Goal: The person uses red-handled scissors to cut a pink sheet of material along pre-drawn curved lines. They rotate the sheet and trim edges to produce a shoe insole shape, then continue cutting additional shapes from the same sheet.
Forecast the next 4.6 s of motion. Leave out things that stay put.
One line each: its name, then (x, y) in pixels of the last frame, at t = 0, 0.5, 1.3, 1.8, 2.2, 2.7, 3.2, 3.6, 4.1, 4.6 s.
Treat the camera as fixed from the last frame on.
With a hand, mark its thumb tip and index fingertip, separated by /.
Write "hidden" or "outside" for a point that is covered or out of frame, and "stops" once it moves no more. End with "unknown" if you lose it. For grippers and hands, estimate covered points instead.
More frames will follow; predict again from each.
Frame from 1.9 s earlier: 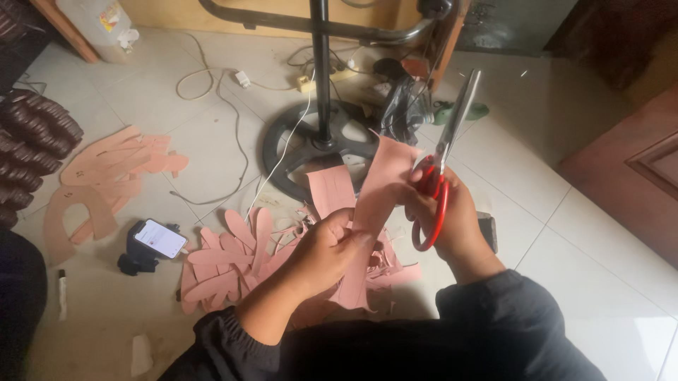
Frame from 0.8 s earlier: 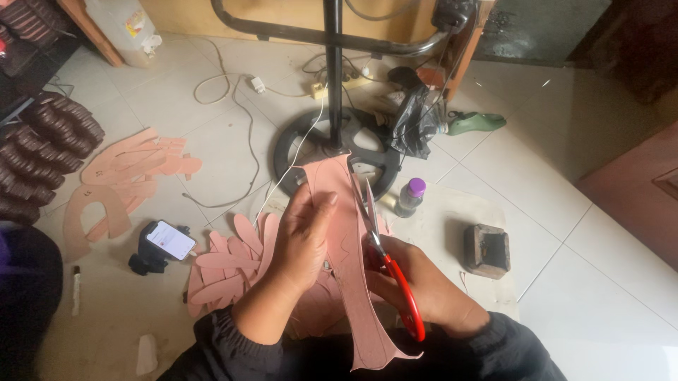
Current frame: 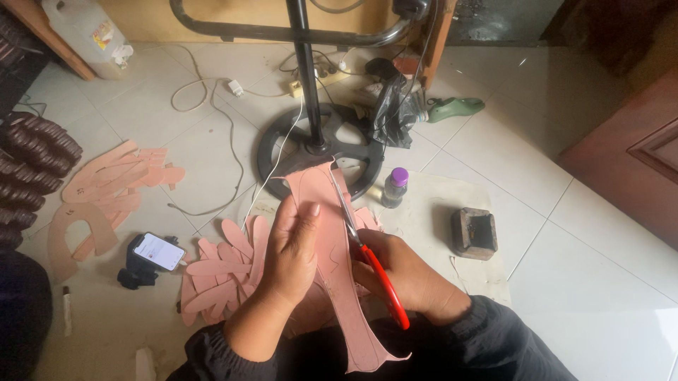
red-handled scissors: (363, 248) (374, 251) (383, 253) (389, 249) (388, 246) (395, 241) (394, 241) (396, 239) (400, 242) (403, 243)
pink insole-shaped sheet with drawn outline: (336, 262) (349, 263) (360, 273) (366, 270) (361, 273) (362, 268) (357, 272) (356, 275) (348, 278) (340, 279)
left hand: (315, 205)/(327, 194) (322, 211)/(332, 199) (341, 219)/(336, 225) (345, 218)/(341, 223) (349, 224)/(342, 231) (353, 221)/(346, 221) (354, 226)/(346, 227) (358, 230)/(351, 232) (354, 234)/(344, 237) (353, 237)/(352, 225)
right hand: (349, 269)/(343, 257) (354, 265)/(344, 250) (365, 265)/(353, 247) (377, 259)/(367, 258) (377, 258)/(365, 245) (389, 256)/(384, 258) (385, 254)/(385, 260) (380, 255)/(376, 243) (383, 256)/(386, 255) (384, 256)/(389, 253)

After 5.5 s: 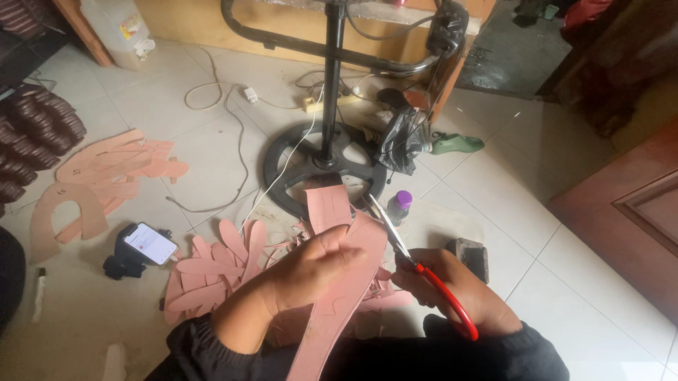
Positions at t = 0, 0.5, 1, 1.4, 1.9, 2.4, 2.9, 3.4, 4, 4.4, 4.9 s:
red-handled scissors: (416, 266) (391, 256) (388, 266) (389, 265) (391, 265) (395, 268) (388, 267) (383, 273) stops
pink insole-shaped sheet with drawn outline: (336, 301) (294, 241) (290, 244) (283, 237) (279, 228) (275, 224) (278, 208) (280, 192) (280, 191) (282, 179) (287, 179)
left hand: (357, 249)/(372, 244) (365, 228)/(369, 230) (359, 224)/(362, 221) (354, 222)/(355, 217) (352, 223)/(356, 222) (354, 228)/(362, 227) (348, 223)/(352, 225) (354, 223)/(361, 226) (358, 226)/(366, 231) (352, 228)/(360, 229) (354, 232)/(361, 230)
right hand: (398, 274)/(404, 288) (373, 261)/(380, 283) (368, 275)/(374, 279) (371, 275)/(376, 281) (373, 276)/(379, 278) (378, 278)/(386, 279) (374, 276)/(382, 281) (364, 285)/(372, 286) (367, 279)/(374, 286) (369, 285)/(377, 290) (371, 285)/(378, 294)

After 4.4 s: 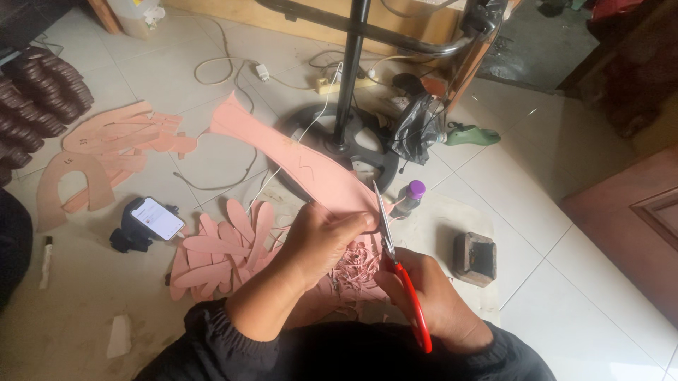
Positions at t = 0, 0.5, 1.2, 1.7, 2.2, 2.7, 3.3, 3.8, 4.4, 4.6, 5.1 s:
pink insole-shaped sheet with drawn outline: (299, 162) (305, 162) (317, 161) (325, 165) (327, 165) (338, 172) (345, 179) (343, 181) (348, 182) (348, 183) (345, 196)
left hand: (369, 218)/(376, 220) (371, 223)/(378, 221) (376, 232)/(380, 228) (376, 238)/(378, 238) (377, 239)/(384, 239) (378, 253)/(377, 255) (375, 263)/(380, 267) (374, 258)/(378, 253) (373, 268)/(379, 270) (373, 267)/(380, 266) (361, 220)/(363, 211)
right hand: (381, 277)/(389, 283) (384, 277)/(390, 286) (384, 279)/(389, 286) (381, 278)/(386, 287) (382, 276)/(390, 296) (382, 282)/(384, 294) (380, 282)/(381, 293) (384, 281)/(389, 300) (388, 282)/(377, 290) (390, 279)/(384, 289) (382, 291)/(380, 290)

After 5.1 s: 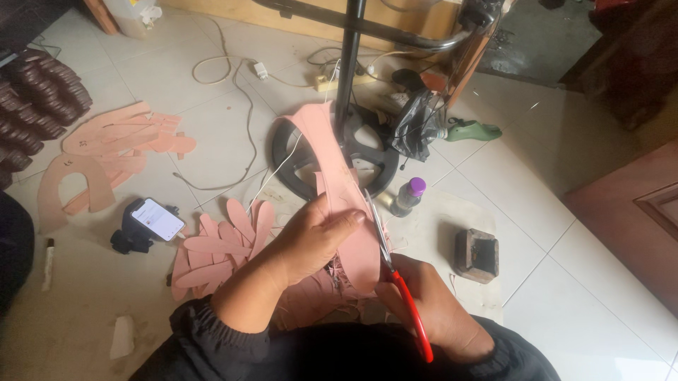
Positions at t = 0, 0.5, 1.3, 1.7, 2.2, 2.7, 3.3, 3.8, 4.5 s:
pink insole-shaped sheet with drawn outline: (342, 192) (342, 193) (353, 204) (347, 204) (355, 224) (357, 233) (363, 238) (369, 250) (372, 269)
left hand: (359, 215)/(361, 207) (360, 217)/(364, 195) (369, 227)/(372, 218) (352, 202)/(359, 199) (359, 210)/(363, 217) (359, 212)/(372, 215) (364, 215)/(375, 220) (370, 225)/(376, 236) (362, 214)/(366, 223)

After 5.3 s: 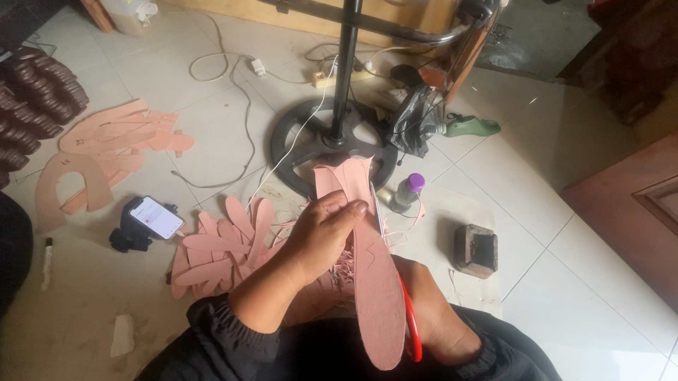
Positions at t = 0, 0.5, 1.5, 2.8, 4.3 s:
red-handled scissors: (395, 271) (394, 267) (396, 257) (395, 264) (406, 262)
pink insole-shaped sheet with drawn outline: (372, 261) (376, 268) (384, 276) (384, 287) (367, 297)
left hand: (362, 206)/(361, 223) (364, 214)/(374, 225) (369, 217)/(377, 229) (371, 217)/(375, 225) (369, 230)/(378, 237)
right hand: (366, 301)/(369, 282) (365, 297)/(364, 272) (371, 285)/(375, 275) (369, 284)/(375, 268) (389, 270)/(395, 289)

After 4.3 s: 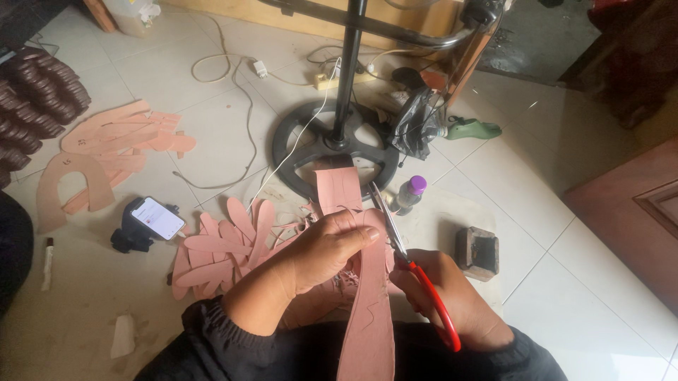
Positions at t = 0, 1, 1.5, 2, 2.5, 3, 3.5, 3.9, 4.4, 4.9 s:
red-handled scissors: (411, 265) (417, 248) (453, 228) (439, 235) (395, 255) stops
pink insole-shaped sheet with drawn outline: (372, 300) (358, 302) (330, 250) (302, 204) (294, 212) (296, 219) stops
left hand: (374, 232)/(383, 239) (368, 240)/(377, 255) (396, 262)/(409, 262) (382, 219)/(392, 216) (374, 208)/(382, 203) (378, 209)/(384, 200) (377, 210)/(386, 206) (375, 210)/(386, 207) (376, 210)/(384, 206) (375, 210)/(381, 203)
right hand: (394, 273)/(400, 291) (397, 255)/(400, 280) (426, 233)/(411, 237) (409, 244)/(403, 249) (377, 271)/(377, 263) (378, 269)/(381, 267) stops

